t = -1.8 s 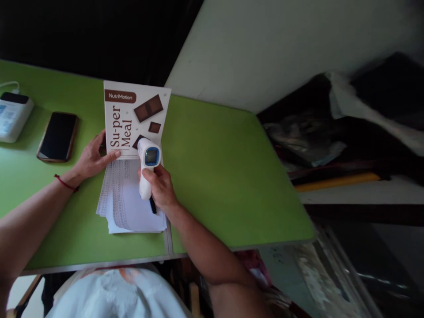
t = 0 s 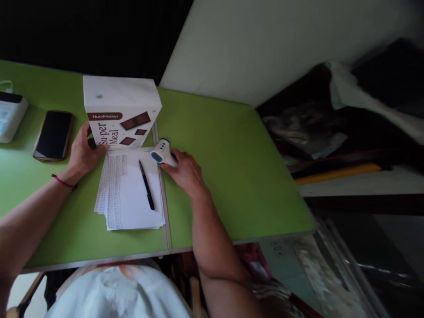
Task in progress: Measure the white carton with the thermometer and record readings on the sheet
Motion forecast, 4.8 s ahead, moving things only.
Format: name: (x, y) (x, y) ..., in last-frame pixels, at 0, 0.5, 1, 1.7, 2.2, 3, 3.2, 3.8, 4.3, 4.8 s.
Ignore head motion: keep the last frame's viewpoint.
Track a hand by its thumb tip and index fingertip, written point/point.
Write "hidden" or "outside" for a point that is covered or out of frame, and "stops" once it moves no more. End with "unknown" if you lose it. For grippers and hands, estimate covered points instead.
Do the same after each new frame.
black pen: (146, 185) (149, 188) (170, 177) (158, 188) (154, 187) stops
left hand: (106, 148)/(96, 126) (134, 198)/(138, 181) (127, 229)/(142, 207) (129, 228)/(138, 200) stops
right hand: (163, 165)/(170, 153) (147, 178)/(142, 168) (147, 171)/(137, 168) (135, 181)/(137, 180) (131, 179)/(133, 184) (134, 178)/(137, 184) (134, 179)/(136, 185) (135, 178)/(138, 184) stops

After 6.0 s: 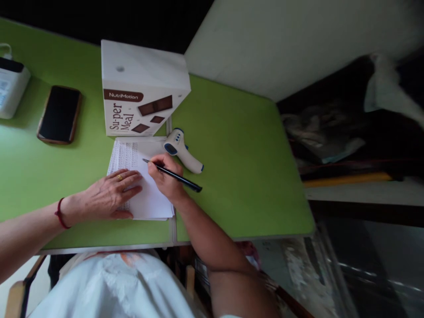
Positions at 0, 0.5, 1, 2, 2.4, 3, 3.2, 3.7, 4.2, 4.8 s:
white Super Meal carton: (143, 88) (143, 88) (135, 94) (138, 103) stops
white and blue infrared thermometer: (181, 149) (181, 149) (174, 145) (153, 155) stops
black pen: (172, 174) (146, 196) stops
left hand: (133, 214)/(141, 189) (134, 198)/(130, 189) (115, 135)/(104, 100) (123, 128)/(113, 121) (123, 136)/(110, 120) (123, 136)/(112, 118) stops
right hand: (149, 162)/(149, 164) (161, 160)/(145, 157) (170, 158)/(180, 144) (145, 167)/(145, 168) (143, 165)/(143, 169) stops

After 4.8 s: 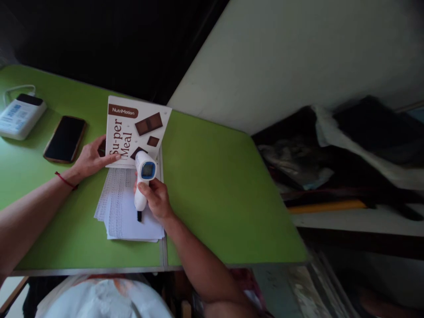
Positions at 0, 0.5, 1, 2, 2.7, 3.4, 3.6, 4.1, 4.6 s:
white Super Meal carton: (136, 133) (135, 132) (131, 123) (133, 120) stops
white and blue infrared thermometer: (144, 177) (143, 176) (155, 169) (167, 171) stops
black pen: (139, 216) (139, 216) (139, 216) (139, 216) (156, 190) (162, 192) (159, 194) (155, 196) (153, 195)
right hand: (136, 184)/(137, 188) (136, 184)/(137, 187) (149, 178)/(149, 179) (141, 181)/(148, 178) (152, 186)/(156, 171) (139, 185)/(141, 185) (136, 186)/(139, 186) (135, 186)/(137, 191) (134, 186)/(136, 191)

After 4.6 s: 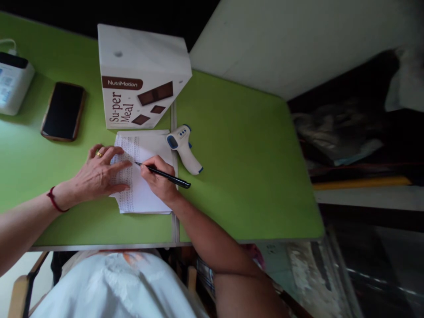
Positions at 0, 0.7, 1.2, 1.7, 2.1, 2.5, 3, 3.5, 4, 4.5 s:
white and blue infrared thermometer: (184, 148) (184, 148) (184, 148) (184, 148) (184, 148) (184, 148) (184, 148) (184, 148) (184, 148) (178, 140)
black pen: (163, 174) (164, 174) (167, 174) (166, 175) (169, 173) (168, 173) (169, 173) (168, 173) (162, 172) (151, 193)
left hand: (126, 183)/(131, 165) (125, 183)/(131, 165) (126, 183)/(131, 165) (126, 183)/(131, 165) (126, 183)/(130, 165) (126, 183)/(131, 165) (126, 183)/(130, 165) (127, 184)/(130, 164) (126, 185)/(129, 164) (117, 133)/(98, 99)
right hand: (142, 165)/(144, 170) (143, 165)/(146, 171) (144, 164)/(147, 170) (145, 164)/(148, 171) (147, 164)/(149, 170) (147, 164)/(150, 170) (147, 163)/(149, 170) (147, 163)/(149, 169) (157, 158)/(147, 153) (170, 152)/(178, 138)

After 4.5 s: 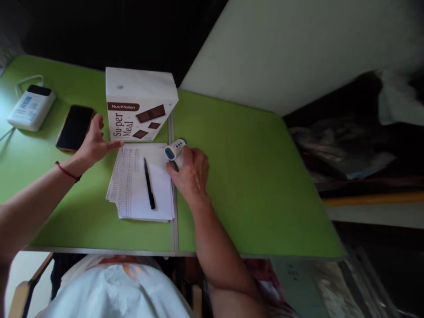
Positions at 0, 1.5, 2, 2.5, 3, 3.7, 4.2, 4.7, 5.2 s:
white Super Meal carton: (140, 104) (145, 111) (145, 112) (145, 111) (145, 112) (138, 103) (146, 101) stops
white and blue infrared thermometer: (176, 152) (151, 158) (151, 159) (152, 158) (153, 159) (175, 153) (176, 157) stops
black pen: (149, 184) (149, 184) (149, 184) (149, 184) (149, 184) (149, 184) (149, 184) (167, 179) (176, 188)
left hand: (122, 145)/(106, 117) (130, 142)/(126, 129) (130, 143)/(125, 127) (130, 142)/(124, 128) (128, 138)/(121, 128) (120, 135)/(111, 113) (117, 138)/(105, 121) (130, 191)/(131, 181) (131, 199)/(133, 180)
right hand: (171, 163)/(178, 150) (148, 167)/(145, 170) (146, 170)/(145, 172) (146, 171)/(144, 169) (146, 172)/(146, 171) (171, 164)/(177, 157) (143, 176)/(149, 170) (160, 170)/(163, 162) (149, 178)/(150, 177)

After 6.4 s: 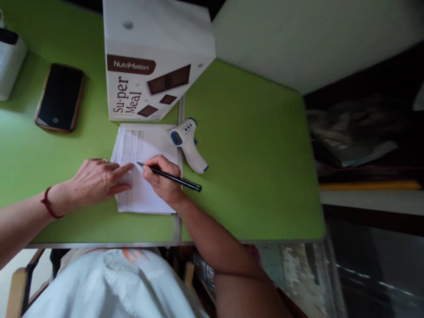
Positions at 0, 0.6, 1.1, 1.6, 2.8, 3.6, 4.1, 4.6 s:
black pen: (170, 176) (171, 175) (175, 173) (173, 173) (175, 174) (174, 173) (176, 172) (152, 168)
right hand: (144, 166)/(145, 170) (145, 165)/(147, 169) (150, 163)/(150, 168) (148, 163)/(149, 168) (150, 163)/(151, 169) (148, 163)/(150, 167) (161, 155)/(156, 152) (176, 147)/(185, 132)

